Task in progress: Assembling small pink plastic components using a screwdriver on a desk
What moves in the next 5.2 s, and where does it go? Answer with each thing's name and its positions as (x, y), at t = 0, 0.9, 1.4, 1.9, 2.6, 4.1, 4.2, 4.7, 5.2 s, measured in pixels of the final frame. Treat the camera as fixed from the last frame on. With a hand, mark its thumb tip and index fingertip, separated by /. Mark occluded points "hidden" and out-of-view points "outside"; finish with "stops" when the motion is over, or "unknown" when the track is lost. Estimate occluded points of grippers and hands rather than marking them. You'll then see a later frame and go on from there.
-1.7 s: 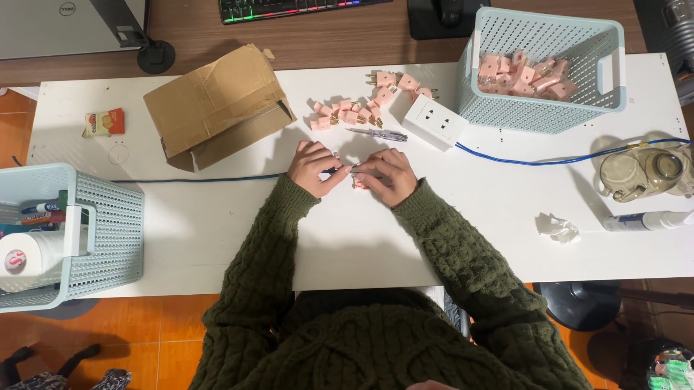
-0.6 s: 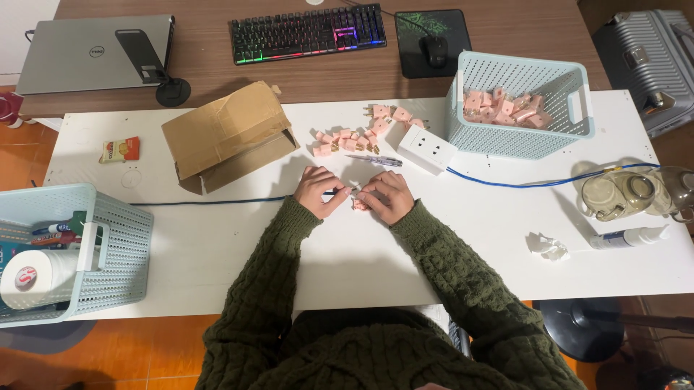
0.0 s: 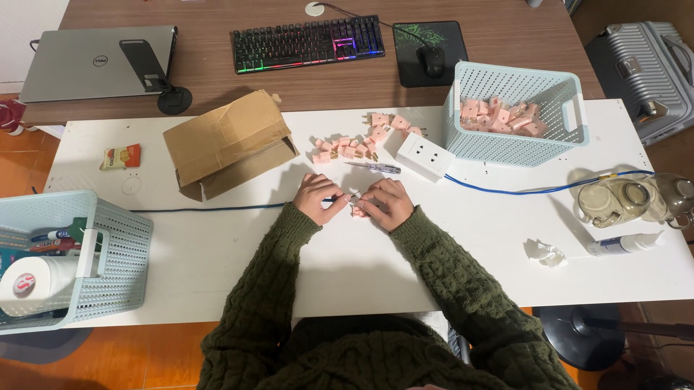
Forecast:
blue electrical cable with stripped end: (233, 208) (232, 206) (231, 203) (229, 202) (227, 200) (217, 205) stops
left hand: (348, 196)/(340, 202) (344, 196)/(336, 202) (344, 199)/(330, 199) (353, 222)/(340, 207) (355, 217)/(343, 209) (357, 213)/(347, 209) (359, 207)/(348, 207) (354, 203)/(352, 206) (353, 200)/(348, 206)
right hand: (358, 202)/(363, 201) (362, 206)/(367, 195) (368, 212)/(373, 200) (362, 214)/(368, 199) (367, 203)/(374, 196) (371, 206)/(375, 203) (370, 203)/(375, 200) (366, 204)/(366, 200) (365, 202)/(365, 199)

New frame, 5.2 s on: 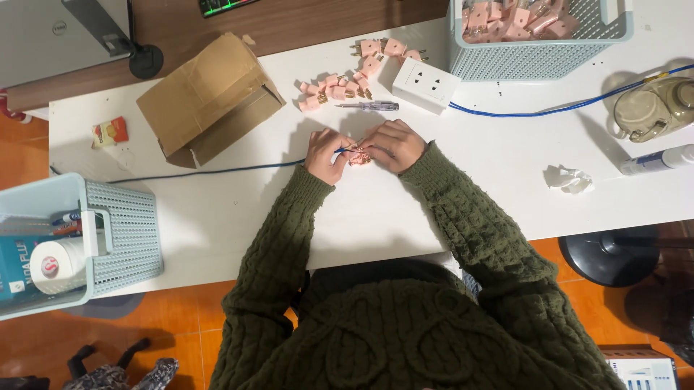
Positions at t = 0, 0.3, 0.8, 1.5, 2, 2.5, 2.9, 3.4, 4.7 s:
left hand: (350, 149)/(345, 156) (351, 149)/(344, 157) (353, 147)/(342, 158) (348, 140)/(340, 150) (334, 145)/(342, 148) (347, 143)/(339, 153) (349, 148)/(340, 154) (343, 139)/(332, 151) (349, 145)/(335, 157)
right hand: (360, 150)/(361, 146) (359, 149)/(361, 146) (360, 149)/(360, 145) (356, 142)/(356, 140) (359, 144)/(356, 139) (355, 144)/(355, 141) (353, 149)/(355, 146) (365, 131)/(369, 129) (360, 140)/(363, 137)

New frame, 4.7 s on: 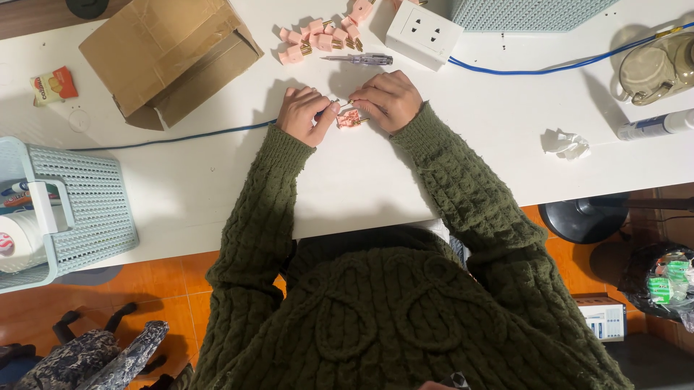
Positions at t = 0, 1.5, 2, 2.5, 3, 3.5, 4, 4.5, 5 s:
left hand: (338, 106)/(322, 121) (338, 126)/(344, 106) (338, 127)/(347, 109) (339, 128)/(348, 114) (333, 130)/(346, 116) (345, 114)/(342, 116) (341, 111)/(340, 109) (333, 126)/(342, 112) (330, 127)/(342, 110)
right hand: (350, 101)/(354, 98) (354, 111)/(351, 109) (358, 109)/(353, 105) (358, 111)/(355, 110) (357, 112)/(355, 110) (351, 110)/(349, 110) (350, 105)/(349, 103) (351, 108)/(348, 107) (350, 110)/(347, 111)

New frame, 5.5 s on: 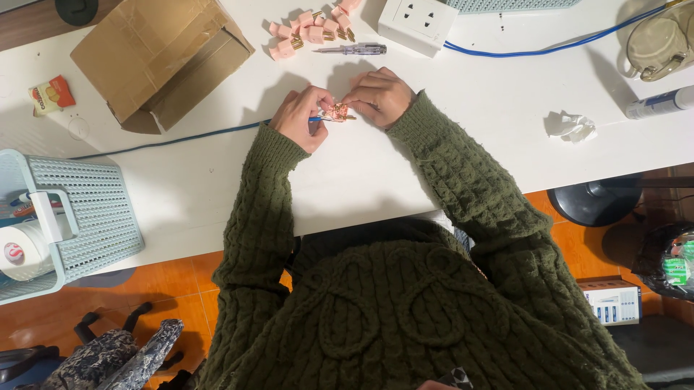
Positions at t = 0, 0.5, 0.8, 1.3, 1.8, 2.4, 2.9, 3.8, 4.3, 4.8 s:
left hand: (316, 125)/(327, 106) (322, 120)/(330, 106) (328, 123)/(328, 103) (331, 124)/(340, 104) (327, 125)/(340, 111) (329, 125)/(339, 109) (327, 124)/(338, 109) (334, 124)/(334, 115) (333, 126)/(329, 117) (333, 126)/(337, 112)
right hand: (346, 102)/(342, 103) (353, 101)/(348, 101) (351, 103)/(347, 102) (351, 101)/(347, 103) (353, 103)/(349, 106) (350, 103)/(350, 106) (350, 105)/(351, 107) (353, 103)/(350, 107) (351, 102)/(349, 108) (364, 78)/(357, 80)

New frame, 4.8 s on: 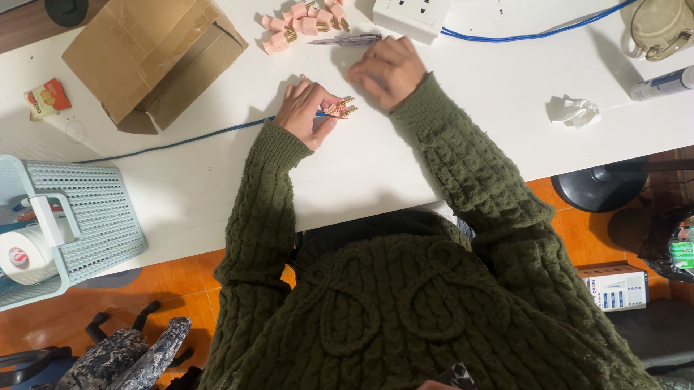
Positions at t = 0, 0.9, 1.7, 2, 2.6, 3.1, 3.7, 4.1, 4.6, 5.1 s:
clear-handled tester screwdriver: (350, 40) (348, 30) (343, 75) (342, 78) (341, 79) (339, 84) (340, 86) (339, 84) (329, 95) (329, 93)
right hand: (359, 71)/(352, 73) (356, 30)/(360, 20) (351, 74)/(343, 58) (350, 76)/(340, 61) (350, 77)/(340, 62) (347, 83)/(337, 70) (347, 85)/(337, 71) (340, 87)/(336, 68) (336, 93)/(319, 80) (332, 94)/(322, 76)

